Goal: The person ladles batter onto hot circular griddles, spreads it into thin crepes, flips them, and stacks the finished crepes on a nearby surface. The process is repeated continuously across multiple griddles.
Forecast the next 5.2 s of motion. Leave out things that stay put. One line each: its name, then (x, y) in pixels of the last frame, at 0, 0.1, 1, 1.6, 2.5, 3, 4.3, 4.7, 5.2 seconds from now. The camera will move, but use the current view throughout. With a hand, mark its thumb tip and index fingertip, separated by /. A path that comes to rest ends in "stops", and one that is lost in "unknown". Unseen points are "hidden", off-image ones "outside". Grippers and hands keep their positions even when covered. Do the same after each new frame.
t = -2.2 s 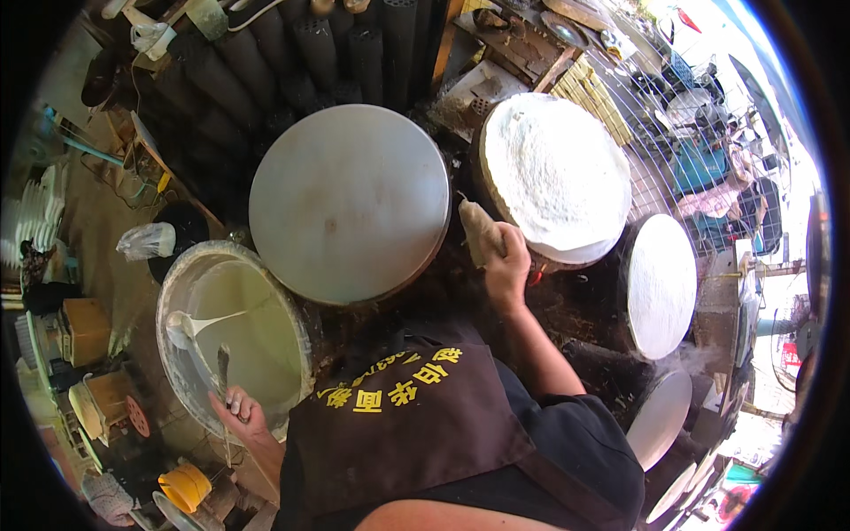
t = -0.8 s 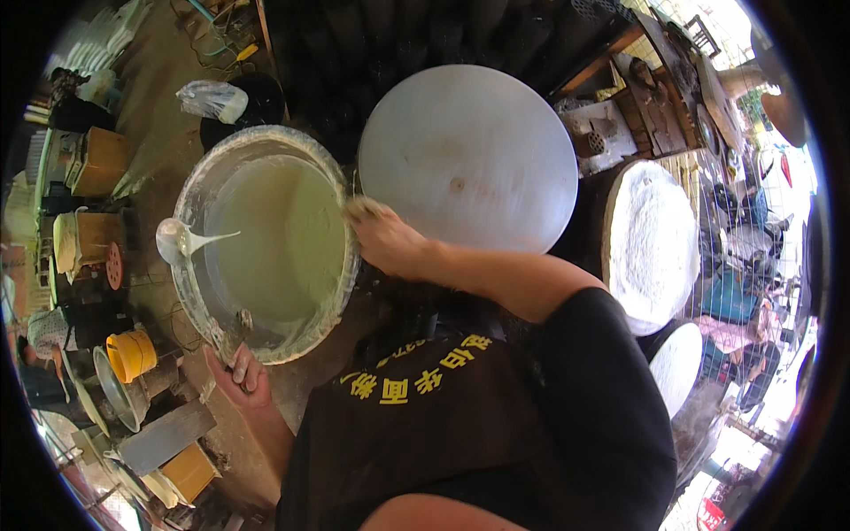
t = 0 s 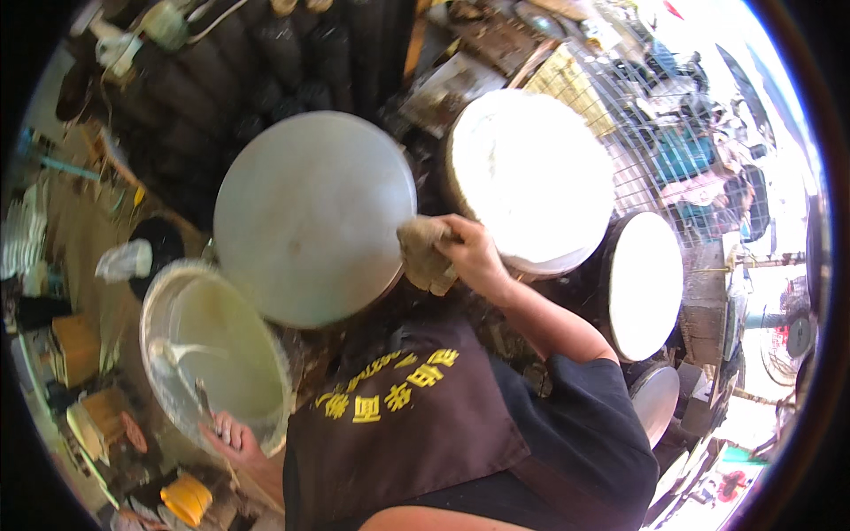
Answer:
long-handled metal ladle: (179, 381) (185, 379) (216, 383) (268, 394) (273, 412) (141, 437) (231, 378) (343, 225) (249, 174)
flat wooden spreader stick: (209, 414) (214, 413) (227, 450) (263, 360) (321, 393) (241, 376) (319, 319) (419, 247) (413, 225)
brown wiping cloth: (425, 252) (466, 184) hidden hidden hidden hidden hidden hidden hidden
left hand: (203, 427)/(213, 416) (203, 421)/(213, 413) (237, 419)/(254, 419) (278, 441)/(264, 421) (282, 463)/(289, 443) (210, 500)/(188, 478) (235, 437)/(240, 411) (347, 311)/(338, 277) (260, 297)/(239, 260)
right hand: (440, 236)/(430, 224) (482, 175)/(475, 165) (270, 430)/(245, 410) (331, 402)/(320, 383) (398, 417)/(373, 400) (345, 431)/(315, 405) (417, 391)/(399, 370) (465, 335)/(460, 303) (445, 309)/(440, 278)

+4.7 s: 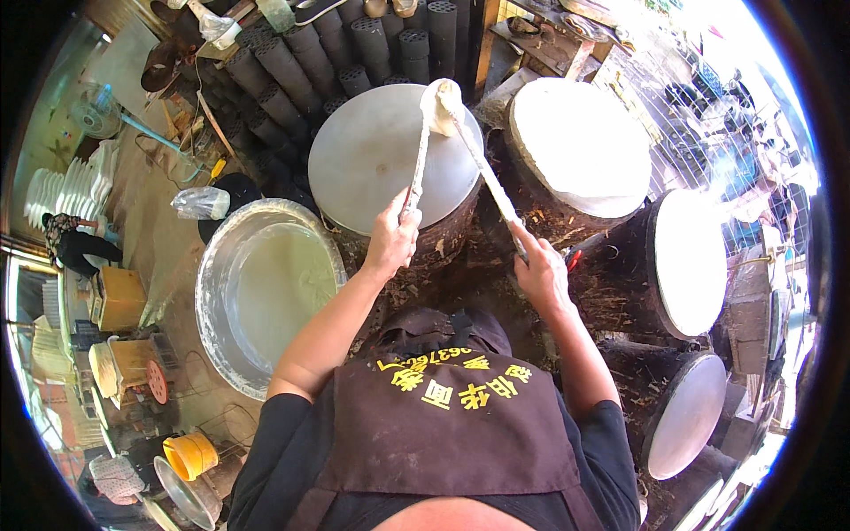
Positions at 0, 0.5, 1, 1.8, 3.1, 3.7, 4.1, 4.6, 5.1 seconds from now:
long-handled metal ladle: (425, 143) (364, 84) (381, 121) (181, 301) (149, 298) (169, 296) (173, 286) (179, 288) (182, 279)
flat wooden spreader stick: (485, 170) (480, 166) (484, 175) (454, 148) (422, 118) (387, 153) (379, 153) (383, 158) (379, 134)
left hand: (419, 216)/(414, 193) (349, 181)/(339, 148) (368, 175)/(364, 153) (200, 363)/(202, 342) (199, 391)/(196, 361) (216, 391)/(215, 360) (224, 391)/(224, 360) (230, 395)/(230, 363) (228, 386)/(232, 356)
right hand: (521, 259)/(517, 223) (504, 247)/(501, 215) (496, 260)/(503, 225) (468, 203)/(467, 177) (457, 172)/(444, 150) (441, 174)/(424, 159) (447, 167)/(424, 156) (455, 155)/(439, 148) (451, 135)/(438, 132)

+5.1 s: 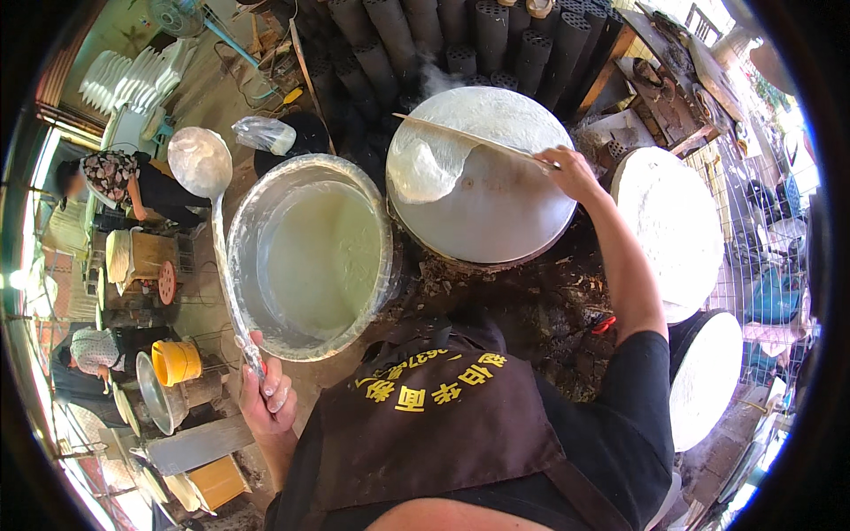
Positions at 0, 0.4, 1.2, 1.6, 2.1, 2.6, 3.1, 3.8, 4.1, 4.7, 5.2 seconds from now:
long-handled metal ladle: (219, 243) (221, 242) (246, 243) (220, 239) (239, 242) (266, 243) (295, 228) (358, 219) (389, 206) (370, 227) (376, 266)
flat wooden spreader stick: (474, 139) (462, 158) (546, 174) (432, 232) (512, 258) (539, 213) (526, 206) (565, 209) (542, 183) (507, 183) (498, 178)
left hand: (244, 368)/(254, 334) (241, 367)/(256, 333) (250, 354)/(267, 325) (220, 342)/(240, 310) (226, 342)/(249, 311) (245, 350)/(271, 319) (261, 342)/(293, 313) (300, 331)/(334, 306) (312, 326)/(352, 303) (302, 338)/(339, 316) (321, 351)/(355, 331)
right hand: (547, 171)/(536, 162) (548, 171)/(534, 164) (583, 279)/(582, 252) (441, 302)/(449, 280) (503, 316)/(514, 292) (540, 285)/(548, 263) (549, 263)/(552, 239) (547, 289)/(565, 257) (551, 234)/(557, 204) (518, 255)/(518, 224) (538, 249)/(527, 220)

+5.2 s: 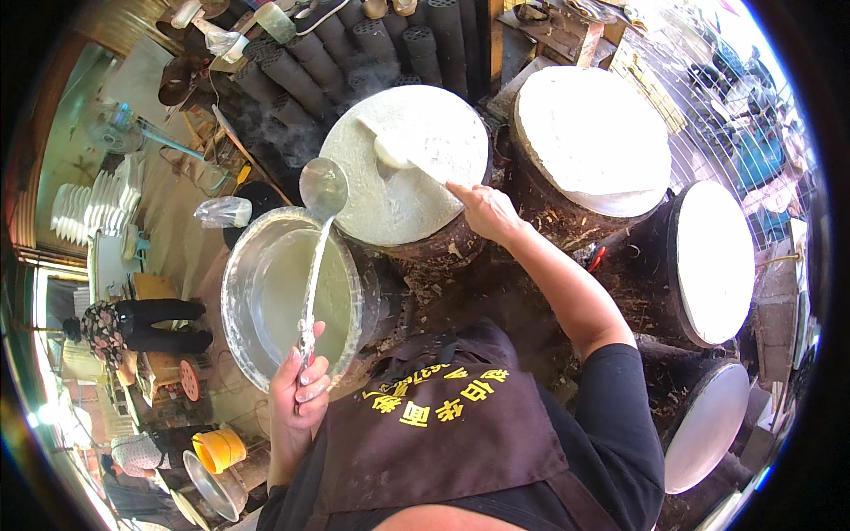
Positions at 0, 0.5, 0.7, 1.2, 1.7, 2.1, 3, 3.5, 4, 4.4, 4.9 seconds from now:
long-handled metal ladle: (316, 263) (327, 200) (336, 189) (306, 250) (309, 293) (400, 280) (412, 225) (432, 240) (494, 452) outside (440, 520)
flat wooden spreader stick: (412, 159) (425, 192) (449, 201) (438, 180) (411, 275) (279, 319) (349, 318) (335, 284) (358, 420) (375, 512) (305, 491)
large cooked crepe: (592, 135) (592, 135) (592, 135) (592, 135) (592, 135) (592, 135) (604, 137) (552, 361) outside outside outside
left hand: (291, 349)/(319, 327) (323, 254)/(329, 241) (341, 244)/(341, 227) (284, 314)/(297, 291) (267, 348)/(286, 326) (335, 319)/(358, 316) (327, 304)/(356, 286) (334, 268)/(363, 257) (343, 408)/(395, 413) (388, 527)/(425, 515) (307, 501)/(352, 492)
right hand: (476, 205)/(455, 184) (462, 247)/(458, 218) (452, 266)/(461, 236) (459, 259)/(454, 232) (449, 325)/(440, 297) (381, 362)/(361, 331) (626, 196)/(617, 186) (537, 405)/(536, 406) outside outside outside

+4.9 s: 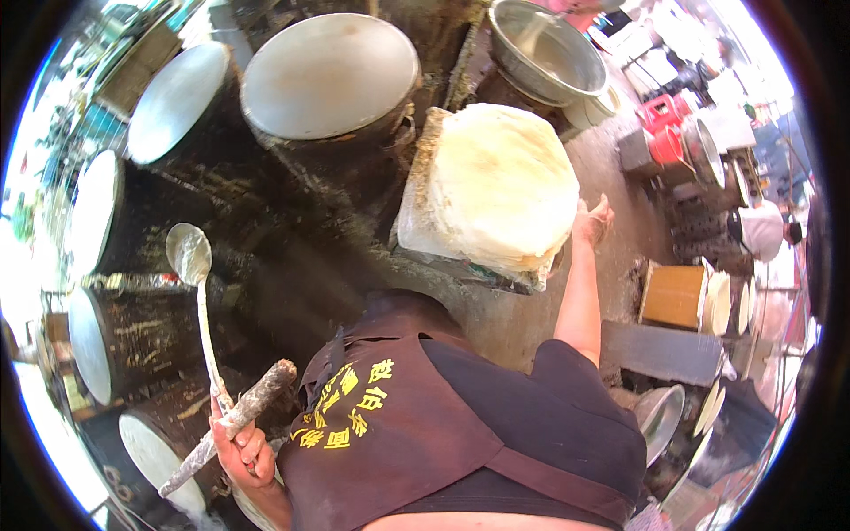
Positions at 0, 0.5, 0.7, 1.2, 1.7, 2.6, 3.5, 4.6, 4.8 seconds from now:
long-handled metal ladle: (205, 325) (207, 456) (248, 499) (356, 434) (352, 427) (331, 488) (170, 234) (166, 51) (158, 66)
flat wooden spreader stick: (232, 425) (227, 508) (219, 406) (277, 367) (308, 373) (294, 436) (224, 199) (263, 75) (269, 75)
left hand: (207, 422)/(214, 393) (248, 500)/(251, 486) (309, 505)/(293, 506) (390, 437)/(373, 441) (382, 436)/(369, 433) (376, 488)/(360, 487) (187, 284)/(183, 268) (169, 88)/(162, 72) (150, 107)/(152, 97)
right hand: (583, 200)/(591, 198) (263, 461)/(248, 464) (283, 405)/(264, 402) (326, 351)/(305, 348) (346, 345)/(329, 346) (310, 393)/(298, 406) (281, 210)/(263, 196) (274, 125)/(275, 102) (266, 123)/(272, 100)

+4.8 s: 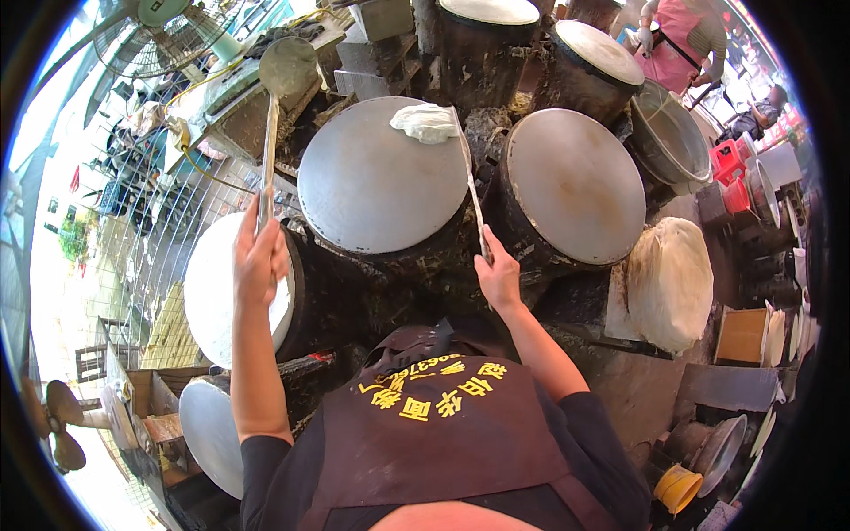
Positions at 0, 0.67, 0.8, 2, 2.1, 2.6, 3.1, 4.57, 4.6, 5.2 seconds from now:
long-handled metal ladle: (271, 139) (174, 266) (171, 260) (209, 282) (211, 283) (210, 295) (220, 284) (229, 321) (229, 324) (240, 294)
flat wooden spreader stick: (470, 182) (437, 155) (427, 151) (373, 140) (356, 159) (392, 152) (376, 117) (399, 163) (385, 162) (377, 205)
left hand: (271, 223)/(264, 197) (217, 392)/(218, 350) (219, 399)/(220, 355) (281, 438)/(275, 388) (284, 438)/(276, 387) (286, 442)/(279, 392) (298, 436)/(293, 387) (304, 453)/(313, 412) (305, 455)/(314, 412) (276, 426)/(290, 384)
right hand: (474, 257)/(481, 224) (448, 215)/(447, 191) (439, 213)/(437, 189) (421, 182)/(403, 163) (413, 191)/(392, 174) (434, 167)/(413, 152) (427, 144)/(406, 136) (461, 140)/(444, 142) (458, 140)/(441, 141) (443, 272)/(429, 240)

